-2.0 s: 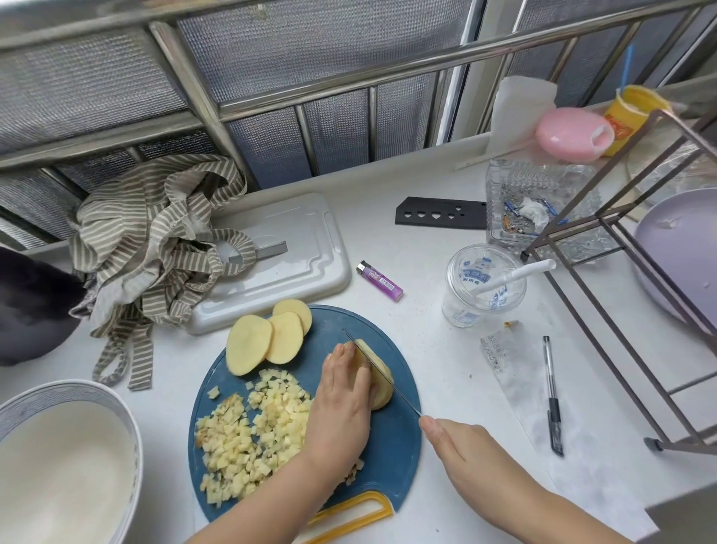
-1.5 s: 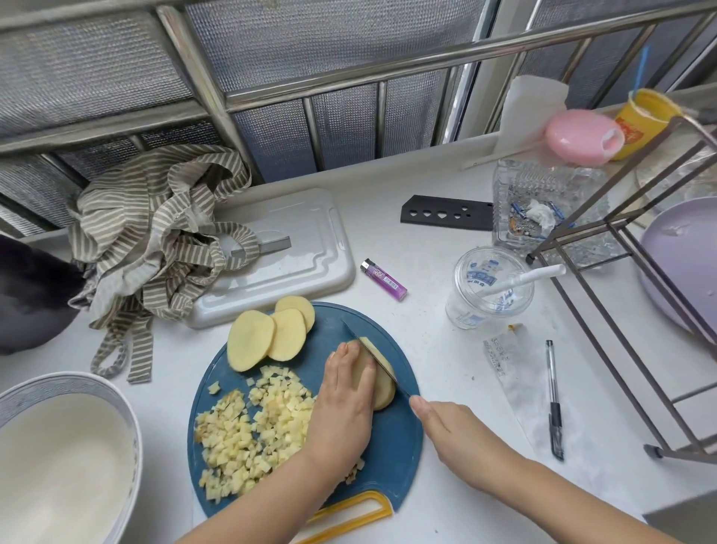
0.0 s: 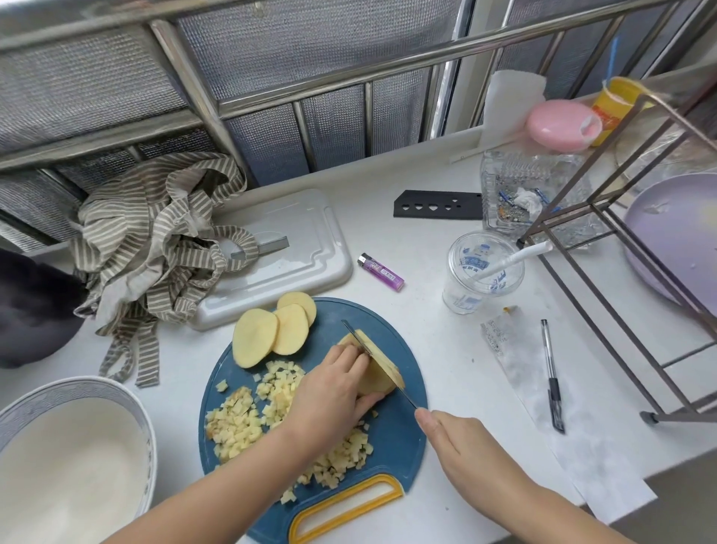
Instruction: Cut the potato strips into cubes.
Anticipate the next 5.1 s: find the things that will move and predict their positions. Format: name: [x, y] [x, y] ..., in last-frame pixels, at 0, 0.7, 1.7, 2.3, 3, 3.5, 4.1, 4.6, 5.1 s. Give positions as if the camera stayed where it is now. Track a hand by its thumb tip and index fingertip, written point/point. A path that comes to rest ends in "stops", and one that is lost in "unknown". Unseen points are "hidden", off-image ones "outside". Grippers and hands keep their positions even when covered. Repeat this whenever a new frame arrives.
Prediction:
black kitchen knife: [403, 394] [402, 379] [398, 376] [397, 380] [392, 374] [395, 379] [395, 376] stops
left hand: [384, 393]/[367, 364] [381, 397]/[368, 367] [382, 393]/[366, 367] [381, 393]/[366, 372] [382, 394]/[371, 373] [382, 392]/[376, 372] [373, 376]/[352, 356] [383, 384]/[389, 353] [385, 373]/[383, 360]
right hand: [423, 410]/[443, 449] [415, 387]/[445, 419] [413, 376]/[437, 414] [412, 382]/[439, 421] [406, 379]/[434, 412] [398, 374]/[428, 407] [396, 372]/[429, 401] [398, 372]/[428, 408] [397, 374]/[427, 409]

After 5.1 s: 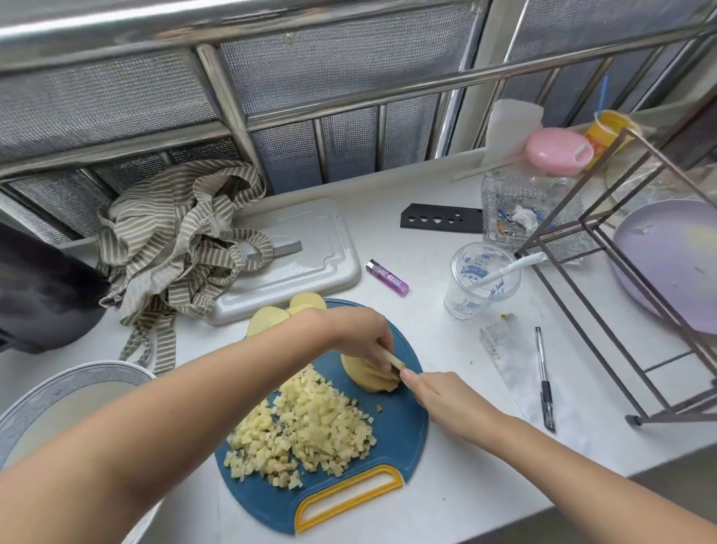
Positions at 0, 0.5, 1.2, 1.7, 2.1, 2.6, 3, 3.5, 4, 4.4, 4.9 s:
black kitchen knife: [397, 369] [396, 355] [490, 349] [451, 342] [445, 346] [456, 354] [432, 367] [409, 389] [410, 387] [405, 383] [393, 375]
stack of potato slices and strips: [371, 370] [373, 362] [373, 363] [376, 365] [379, 367] [374, 367] [376, 354] stops
left hand: [390, 369]/[388, 358] [393, 343]/[390, 344] [391, 349]/[394, 347] [390, 367]/[404, 333] [393, 366]/[402, 332] [397, 354]/[407, 347] [356, 332]/[344, 330] [367, 354]/[344, 374] [371, 355]/[343, 373] stops
right hand: [402, 369]/[429, 403] [408, 357]/[443, 386] [508, 367]/[547, 398] [465, 356]/[498, 389] [457, 360]/[490, 393] [468, 368]/[499, 405] [446, 380]/[476, 417] [423, 402]/[455, 432] [423, 395]/[455, 423] [418, 390]/[448, 419] [405, 383]/[436, 409]

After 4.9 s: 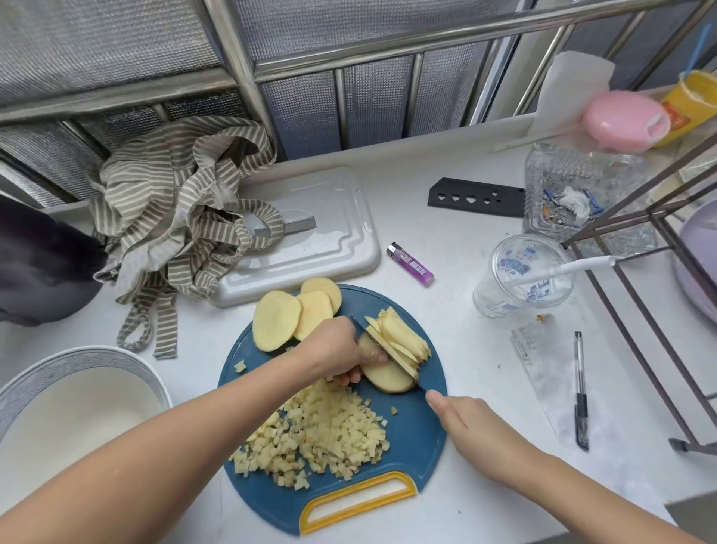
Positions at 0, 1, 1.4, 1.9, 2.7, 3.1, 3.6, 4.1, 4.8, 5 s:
black kitchen knife: [412, 379] [424, 389] [428, 397] [423, 403] [412, 389] [407, 375] [414, 386] [419, 397] stops
left hand: [390, 357]/[359, 368] [383, 358]/[360, 373] [382, 358]/[361, 372] [375, 362]/[364, 371] [381, 362]/[362, 373] [384, 360]/[363, 373] [381, 364]/[365, 384] [378, 366]/[364, 381] [377, 366]/[360, 377] [378, 366]/[365, 375]
right hand: [426, 390]/[459, 422] [442, 402]/[475, 436] [444, 410]/[478, 442] [439, 414]/[471, 448] [422, 391]/[453, 428] [419, 379]/[453, 414] [430, 393]/[459, 434] [435, 403]/[465, 442] [435, 406]/[460, 438] [432, 407]/[456, 437]

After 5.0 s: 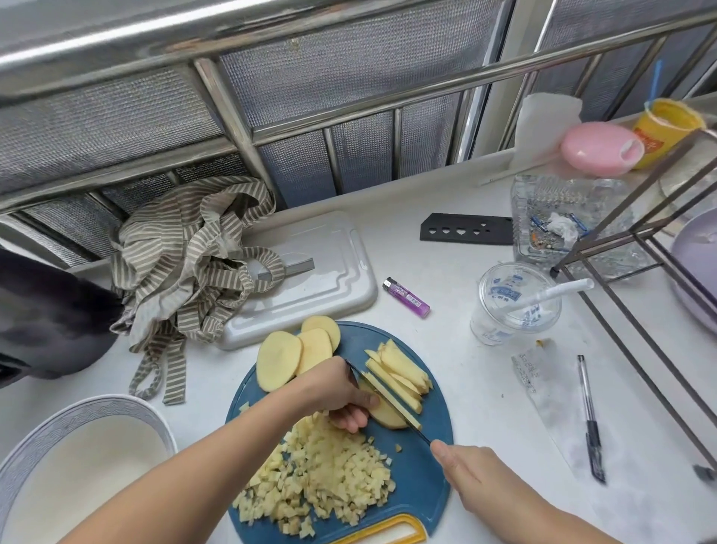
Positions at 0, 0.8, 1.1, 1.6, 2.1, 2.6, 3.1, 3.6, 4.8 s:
black kitchen knife: [418, 432] [405, 411] [404, 412] [407, 427] [409, 419] [421, 414] [418, 444] [417, 442] [413, 439]
left hand: [378, 402]/[366, 412] [379, 401]/[367, 416] [381, 401]/[368, 416] [382, 402]/[369, 413] [381, 402]/[368, 415] [375, 401]/[364, 415] [364, 404]/[365, 412] stops
right hand: [432, 441]/[461, 473] [416, 398]/[444, 443] [403, 429]/[435, 444] [400, 457]/[413, 434] [419, 441]/[406, 409] [437, 424]/[430, 427] [438, 460]/[445, 476] [436, 459]/[445, 475] [426, 452]/[443, 479]

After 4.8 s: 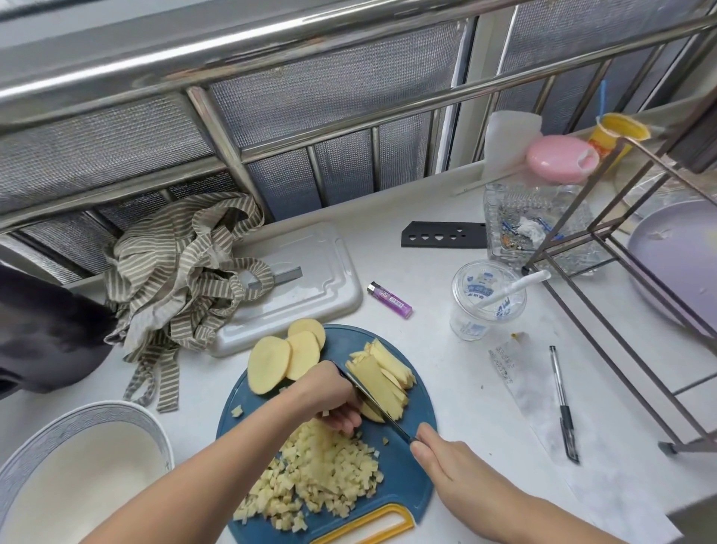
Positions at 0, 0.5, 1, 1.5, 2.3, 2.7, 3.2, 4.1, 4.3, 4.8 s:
black kitchen knife: [397, 427] [392, 426] [398, 420] [399, 425] [397, 424] [398, 424] [398, 423] [387, 422] [384, 421] [407, 440]
right hand: [408, 438]/[425, 463] [403, 432]/[420, 459] [414, 422]/[428, 457] [418, 429]/[431, 464] [416, 430]/[432, 462] [415, 428]/[432, 461] [416, 427]/[431, 458] [403, 425]/[421, 455] [399, 421]/[419, 452] [427, 440]/[446, 479]

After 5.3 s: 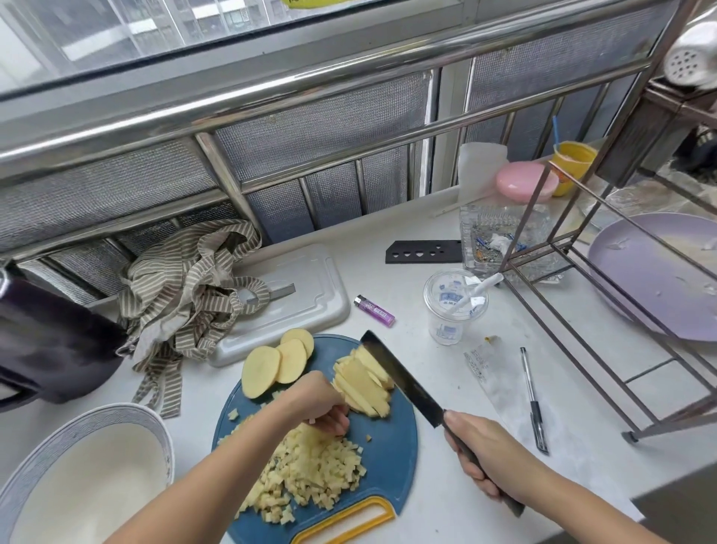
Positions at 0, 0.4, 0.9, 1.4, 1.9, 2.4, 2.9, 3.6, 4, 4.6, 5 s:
black kitchen knife: [426, 405] [441, 398] [419, 424] [385, 396] [373, 395] [370, 384] [373, 383] [377, 389] [366, 402] [378, 406] [374, 418]
stack of potato slices and strips: [363, 382] [369, 390] [361, 385] [345, 380] stops
left hand: [338, 401]/[341, 417] [347, 420]/[388, 353] [351, 407]/[368, 355] [362, 407]/[346, 335] [360, 413]/[349, 339] [358, 409]/[359, 345] [361, 401]/[355, 335] [363, 399]/[358, 344] [365, 399]/[354, 357] [348, 348]/[354, 328] [359, 398]/[356, 393]
right hand: [445, 413]/[459, 449] [453, 409]/[463, 447] [429, 439]/[432, 478] [386, 411]/[386, 449] [377, 410]/[377, 446] [372, 398]/[371, 435] [376, 397]/[379, 432] [379, 399]/[382, 438] [370, 419]/[377, 457] [386, 422]/[411, 433] [390, 450]/[419, 438]

